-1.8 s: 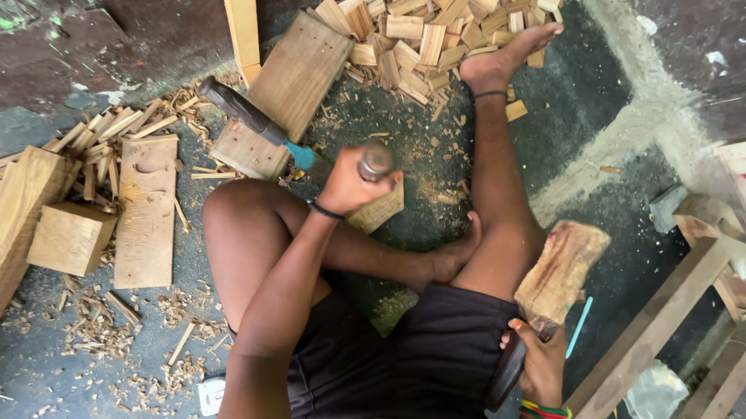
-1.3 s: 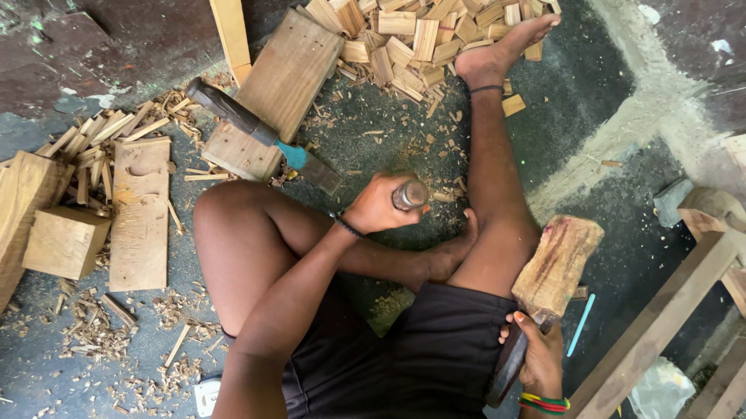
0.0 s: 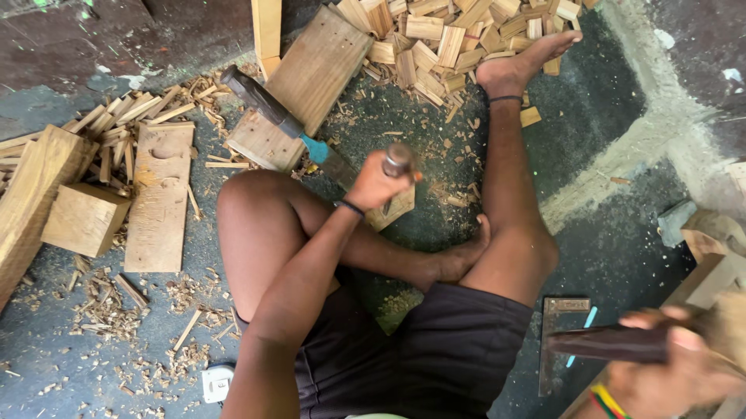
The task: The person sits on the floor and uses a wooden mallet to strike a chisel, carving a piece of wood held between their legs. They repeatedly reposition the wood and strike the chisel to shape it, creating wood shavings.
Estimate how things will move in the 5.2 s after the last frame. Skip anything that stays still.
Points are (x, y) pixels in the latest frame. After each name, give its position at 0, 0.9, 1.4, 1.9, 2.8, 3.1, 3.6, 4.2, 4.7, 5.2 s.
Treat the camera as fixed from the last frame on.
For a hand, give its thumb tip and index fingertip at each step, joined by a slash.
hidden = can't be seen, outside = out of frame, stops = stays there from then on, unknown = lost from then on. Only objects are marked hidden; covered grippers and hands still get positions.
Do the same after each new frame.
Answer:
wooden mallet with dark handle: (705, 340) (513, 214) (520, 261) (652, 271) (680, 353) (689, 366) (691, 357) (693, 347) (615, 287) (523, 216)
chisel with round metal-ringed handle: (395, 166) (452, 208) (382, 156) (418, 185) (421, 184) (413, 178) (411, 177) (420, 178) (436, 176) (459, 212)
left hand: (419, 178)/(413, 176) (453, 226)/(458, 209) (408, 163)/(400, 165) (437, 200)/(427, 191) (441, 198)/(430, 190) (434, 192)/(423, 185) (433, 189)/(418, 184) (442, 191)/(434, 182) (452, 197)/(451, 184) (463, 231)/(468, 211)
right hand: (634, 205)/(684, 179) (509, 267)/(555, 212) (491, 308)/(534, 271) (566, 303)/(620, 280) (659, 159)/(653, 144) (580, 41)/(565, 41) (582, 49)/(568, 46) (584, 47)/(571, 40) (584, 45)/(570, 37) (516, 277)/(568, 218)

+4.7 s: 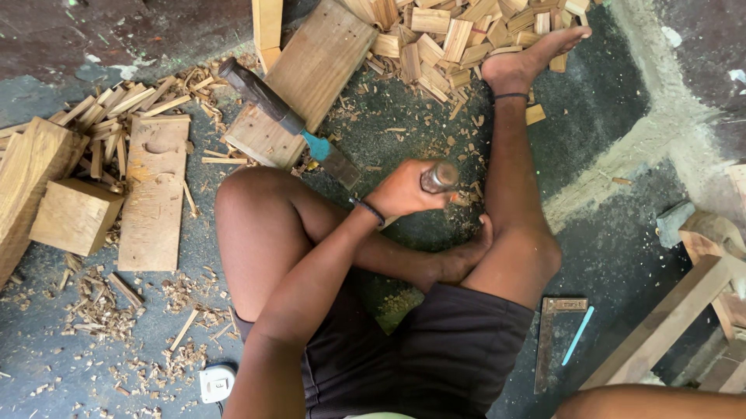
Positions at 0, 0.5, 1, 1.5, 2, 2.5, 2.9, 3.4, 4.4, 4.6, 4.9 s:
wooden mallet with dark handle: (613, 294) (524, 223) (532, 308) (547, 303) (549, 301) (547, 298) (674, 358) (715, 260) (706, 292) (704, 297) (508, 206)
chisel with round metal-ringed handle: (437, 179) (459, 216) (386, 164) (411, 186) (429, 193) (427, 175) (453, 212) (460, 193) (453, 179) (459, 187) (457, 198)
left hand: (454, 201)/(452, 187) (464, 236)/(469, 214) (409, 180)/(399, 176) (432, 204)/(420, 194) (445, 210)/(437, 197) (446, 192)/(437, 178) (461, 232)/(458, 214) (468, 215)/(466, 193) (466, 201)/(458, 179) (469, 207)/(463, 183) (462, 212)/(466, 187)
right hand: (589, 47)/(575, 38) (516, 284)/(571, 226) (506, 335)/(532, 314) (523, 336)/(528, 323) (523, 330)/(527, 319) (518, 322)/(531, 312) (608, 44)/(591, 32) (559, 22)/(617, 30) (589, 60)/(574, 51) (620, 55)/(599, 43) (504, 258)/(547, 211)

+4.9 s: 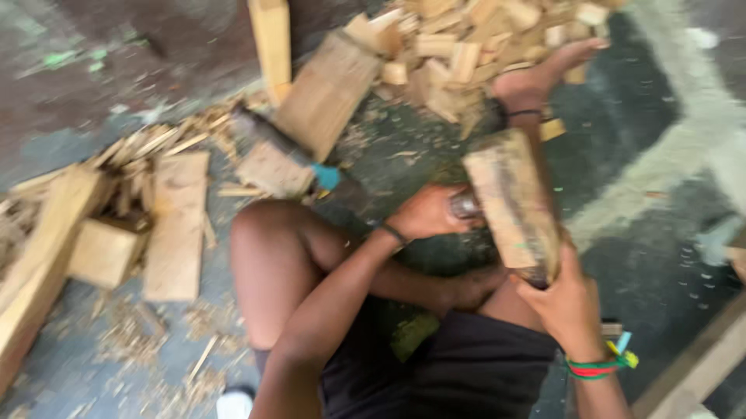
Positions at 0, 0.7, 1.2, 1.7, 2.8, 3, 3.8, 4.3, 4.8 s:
wooden mallet with dark handle: (516, 212) (573, 314) (573, 307) (577, 310) (566, 305) (567, 307) outside (513, 206) (716, 368)
chisel with round metal-ringed handle: (464, 205) (430, 198) (397, 170) (434, 204) (454, 214) (422, 181) (456, 206) (457, 207) (450, 207)
left hand: (469, 219)/(473, 193) (447, 213)/(442, 198) (427, 183)/(412, 182) (458, 220)/(440, 206) (462, 230)/(461, 203) (442, 198)/(438, 185) (467, 225)/(461, 202) (466, 230)/(468, 203) (463, 230)/(455, 209)
right hand: (514, 266)/(558, 216) (541, 345)/(560, 331) (542, 340)/(555, 328) (544, 341)/(555, 331) (535, 336)/(552, 324) (534, 336)/(556, 325) (601, 40)/(586, 31) (516, 251)/(571, 199) (608, 111)/(609, 93)

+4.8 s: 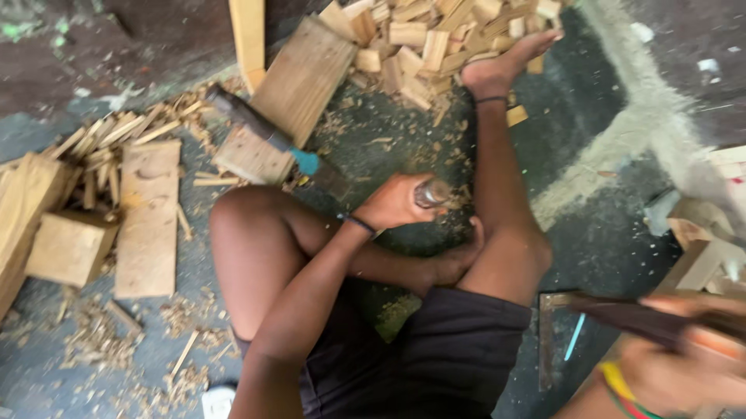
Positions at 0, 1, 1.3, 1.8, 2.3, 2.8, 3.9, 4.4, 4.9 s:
wooden mallet with dark handle: (670, 326) (490, 271) (508, 279) (515, 279) (512, 274) (511, 270) hidden (503, 209) (494, 215)
chisel with round metal-ringed handle: (430, 194) (436, 211) (361, 154) (411, 192) (431, 201) (388, 148) (443, 195) (446, 201) (447, 194)
left hand: (444, 215)/(435, 196) (434, 234)/(440, 216) (392, 173)/(395, 163) (430, 208)/(419, 193) (441, 223)/(439, 205) (412, 162)/(407, 147) (449, 217)/(444, 198) (445, 230)/(449, 210) (453, 215)/(443, 195)
right hand: (572, 99)/(571, 85) (477, 313)/(508, 287) (488, 322)/(508, 298) (492, 318)/(507, 301) (488, 312)/(504, 293) (489, 308)/(504, 292) (562, 40)/(546, 34) (481, 286)/(529, 243) (559, 46)/(548, 37)

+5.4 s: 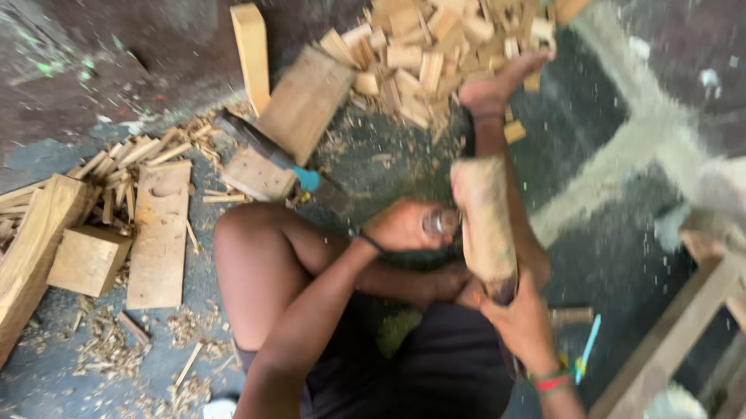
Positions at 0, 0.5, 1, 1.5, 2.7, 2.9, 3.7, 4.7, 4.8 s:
wooden mallet with dark handle: (487, 230) (537, 285) (558, 289) (558, 287) (561, 285) (557, 285) (666, 320) (499, 248) (512, 256)
chisel with round metal-ringed handle: (441, 223) (376, 181) (406, 199) (403, 197) (439, 212) (379, 170) (412, 186) (458, 227) (442, 211)
left hand: (448, 243)/(448, 221) (401, 192)/(392, 190) (429, 209)/(411, 200) (425, 208)/(410, 202) (447, 236)/(449, 218) (405, 173)/(399, 175) (434, 203)/(424, 194) (455, 251)/(455, 229) (449, 234)/(449, 218)
right hand: (480, 278)/(510, 252) (509, 325)/(518, 313) (530, 324)/(526, 314) (535, 323)/(526, 312) (533, 324)/(531, 312) (529, 320)/(528, 306) (581, 188)/(601, 167) (496, 304)/(537, 275) (501, 307)/(547, 281)

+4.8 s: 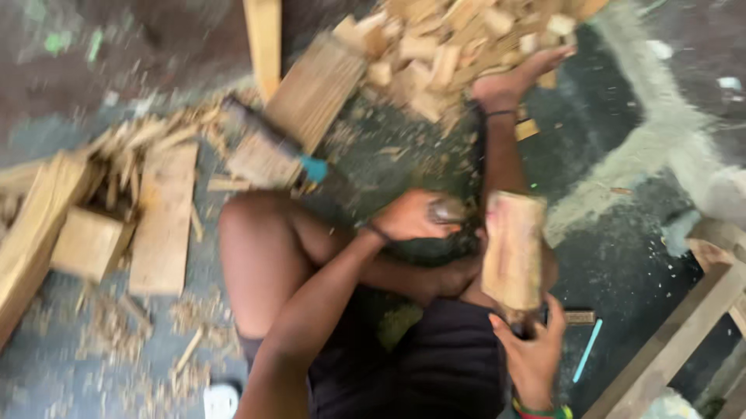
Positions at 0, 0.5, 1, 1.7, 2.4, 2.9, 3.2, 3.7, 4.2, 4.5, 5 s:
wooden mallet with dark handle: (513, 261) (497, 235) (480, 207) (541, 278) (534, 274) (534, 273) (518, 269) (539, 269) (683, 390) (610, 320) (507, 221)
chisel with round metal-ringed handle: (444, 212) (443, 213) (415, 202) (368, 184) (420, 193) (416, 181) (439, 213) (406, 176) (436, 198) (450, 201) (449, 217)
left hand: (450, 236)/(452, 219) (445, 238)/(449, 219) (451, 242)/(461, 222) (391, 197)/(379, 191) (434, 206)/(425, 197) (437, 195)/(426, 183) (439, 236)/(450, 217) (418, 199)/(419, 183) (444, 219)/(442, 204) (452, 221)/(452, 202) (452, 233)/(454, 214)
right hand: (499, 311)/(546, 287) (553, 69)/(548, 66) (490, 233)/(534, 212) (514, 322)/(514, 320) (513, 319)/(514, 314) (512, 316)/(514, 311) (500, 314)/(504, 307) (508, 309)/(515, 307) (584, 54)/(576, 48) (562, 63)/(557, 57) (504, 289)/(534, 269)

